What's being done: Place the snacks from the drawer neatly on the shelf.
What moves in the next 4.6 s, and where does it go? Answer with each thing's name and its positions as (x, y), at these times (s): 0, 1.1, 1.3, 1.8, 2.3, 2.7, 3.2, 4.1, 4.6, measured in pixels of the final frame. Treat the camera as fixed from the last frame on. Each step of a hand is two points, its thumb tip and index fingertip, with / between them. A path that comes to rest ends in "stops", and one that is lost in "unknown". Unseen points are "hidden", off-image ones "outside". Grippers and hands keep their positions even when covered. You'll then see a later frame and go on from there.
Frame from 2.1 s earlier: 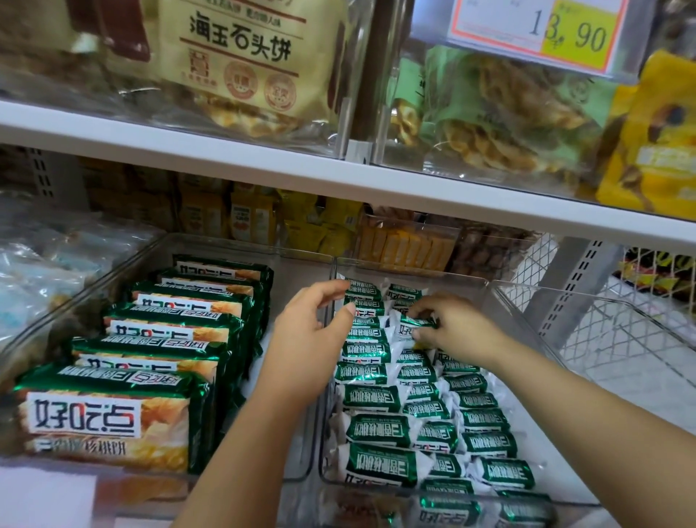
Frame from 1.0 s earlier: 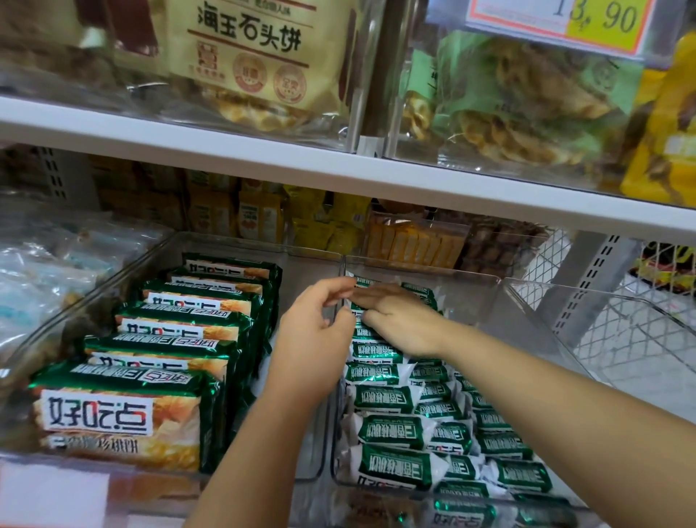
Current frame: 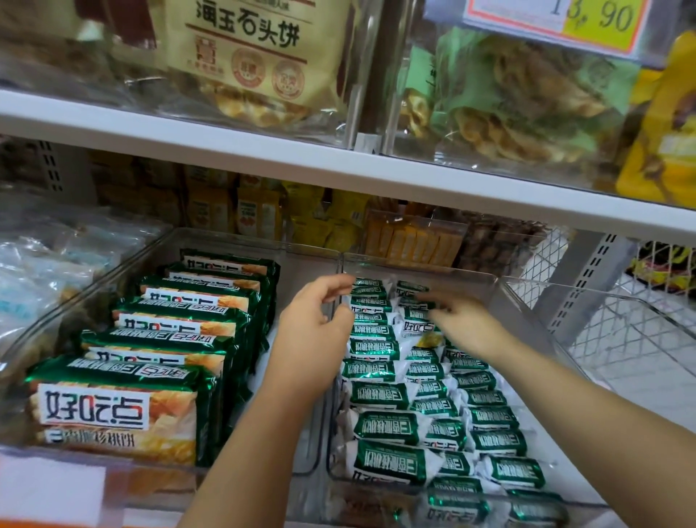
left hand: (341, 298)/(351, 268) outside outside outside/(378, 520) outside outside outside outside outside
right hand: (427, 307)/(411, 290) outside outside outside outside outside outside outside outside

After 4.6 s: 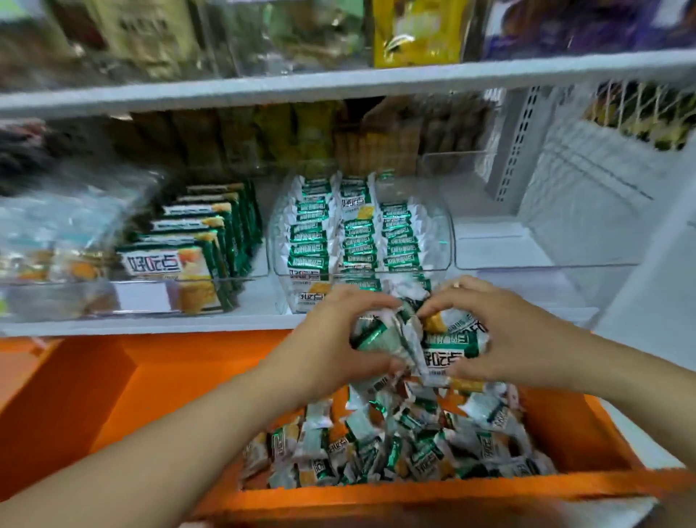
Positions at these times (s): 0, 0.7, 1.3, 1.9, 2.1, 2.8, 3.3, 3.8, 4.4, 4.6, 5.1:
handful of green and white biscuit packets: (419, 335) (414, 197) (400, 206) (409, 184) (413, 186) (436, 177) (417, 183) (372, 192) (372, 163) (375, 196) (352, 200)
left hand: (408, 364)/(409, 296) (415, 194)/(403, 156) (388, 193)/(372, 178) (383, 179)/(382, 158) (389, 192)/(391, 160) (388, 179)/(411, 171) (391, 194)/(396, 155) (381, 203)/(375, 164) (311, 184)/(310, 163) stops
right hand: (436, 373)/(412, 322) (422, 207)/(432, 139) (424, 191)/(418, 154) (428, 174)/(426, 147) (425, 174)/(421, 152) (431, 163)/(432, 139) (409, 167)/(419, 150) (366, 205)/(366, 164) (373, 182)/(367, 140) (379, 208)/(355, 182) (354, 214)/(341, 177)

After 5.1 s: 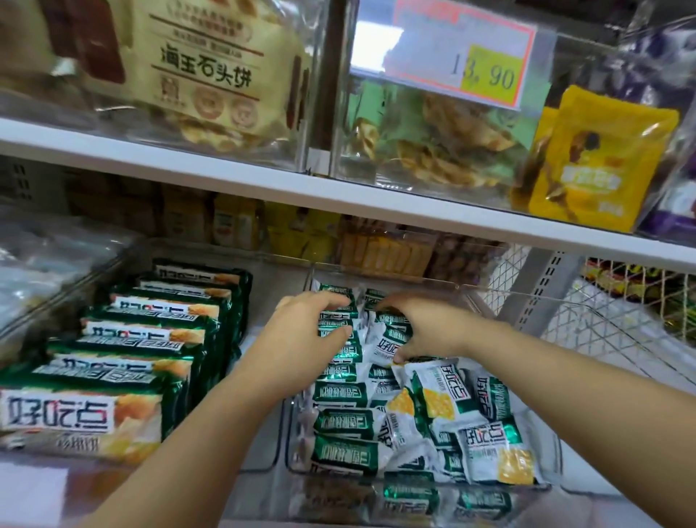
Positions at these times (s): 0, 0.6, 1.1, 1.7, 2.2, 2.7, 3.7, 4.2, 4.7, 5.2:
small green and white biscuit packet: (444, 392) (444, 392) (444, 392) (436, 353) (370, 320) (358, 306) (388, 320) (438, 378) (418, 384) hidden
small green and white biscuit packet: (398, 427) (398, 427) (398, 427) (398, 427) (398, 427) (398, 427) (413, 437) (476, 417) (441, 405) (416, 409)
small green and white biscuit packet: hidden hidden hidden (449, 402) (432, 388) (430, 372) (395, 370) hidden hidden hidden
left hand: (351, 316)/(351, 286) (350, 318)/(352, 286) (349, 317)/(351, 286) (426, 338)/(422, 297) (368, 306)/(360, 271) (358, 291)/(341, 252) (380, 310)/(366, 291) (429, 364)/(414, 342) (406, 369)/(397, 358) (426, 409)/(414, 369)
right hand: (390, 357)/(374, 302) (385, 348)/(369, 319) (386, 329)/(369, 305) (413, 362)/(413, 306) (438, 393)/(422, 354) (439, 362)/(438, 347) (409, 456)/(382, 385) (467, 420)/(473, 396) (437, 407)/(441, 374) (403, 410)/(424, 390)

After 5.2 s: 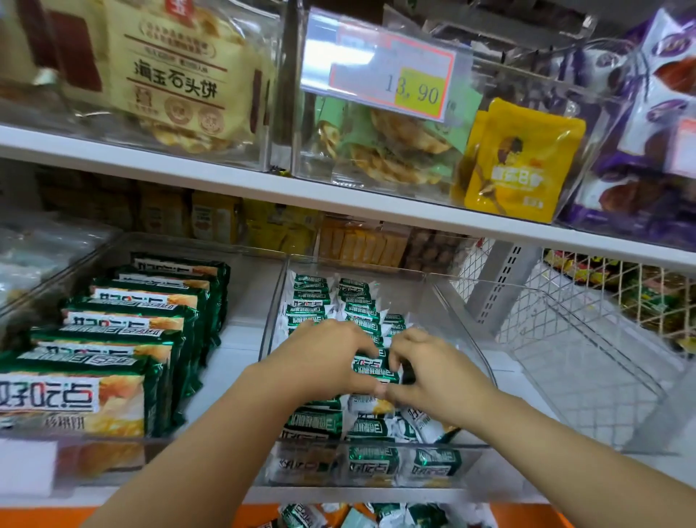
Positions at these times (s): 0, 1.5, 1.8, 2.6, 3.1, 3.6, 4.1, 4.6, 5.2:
small green and white biscuit packet: (377, 381) (372, 406) (377, 408) hidden hidden hidden hidden hidden hidden
small green and white biscuit packet: (431, 426) hidden (447, 376) (408, 420) (380, 423) (375, 430) stops
left hand: (388, 382)/(380, 349) (395, 379)/(386, 376) (382, 398)/(382, 377) (378, 396)/(379, 378) (389, 386)/(389, 373) (371, 416)/(384, 371) (368, 402)/(365, 359) (368, 412)/(362, 357) (369, 414)/(359, 357)
right hand: (368, 384)/(388, 366) (379, 409)/(388, 388) (428, 365)/(431, 333) (401, 413)/(379, 379) (394, 430)/(365, 406) (389, 409)/(383, 368) (357, 353)/(335, 340) (362, 325)/(341, 313) (349, 306)/(339, 297)

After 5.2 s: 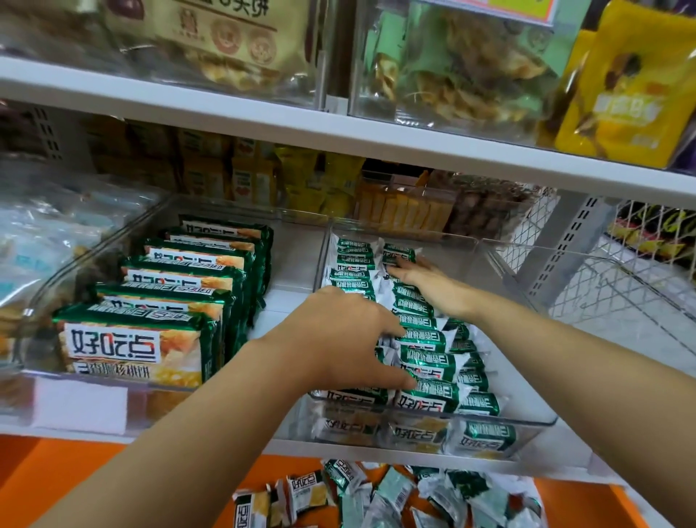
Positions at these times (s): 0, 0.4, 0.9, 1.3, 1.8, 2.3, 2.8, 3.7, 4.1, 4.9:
left hand: (423, 380)/(409, 323) (422, 379)/(410, 321) (419, 377)/(413, 371) (432, 421)/(435, 408) outside outside outside outside outside outside
right hand: (395, 271)/(383, 262) (445, 330)/(429, 310) (437, 390)/(441, 377) (493, 421)/(480, 414) outside outside outside outside outside outside

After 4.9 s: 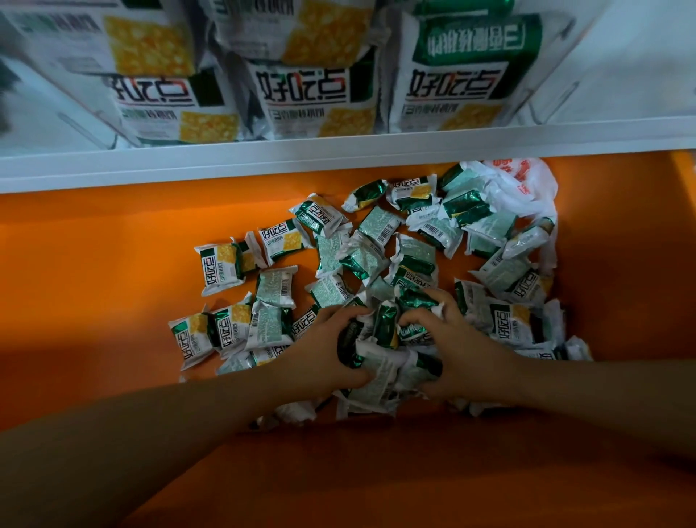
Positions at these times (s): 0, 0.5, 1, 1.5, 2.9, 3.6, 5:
bunch of green and white biscuit packets: (387, 351) (438, 341) hidden hidden hidden hidden hidden
left hand: (374, 370)/(371, 304) (410, 377)/(415, 261) unknown
right hand: (415, 389)/(393, 322) (474, 399)/(454, 295) unknown

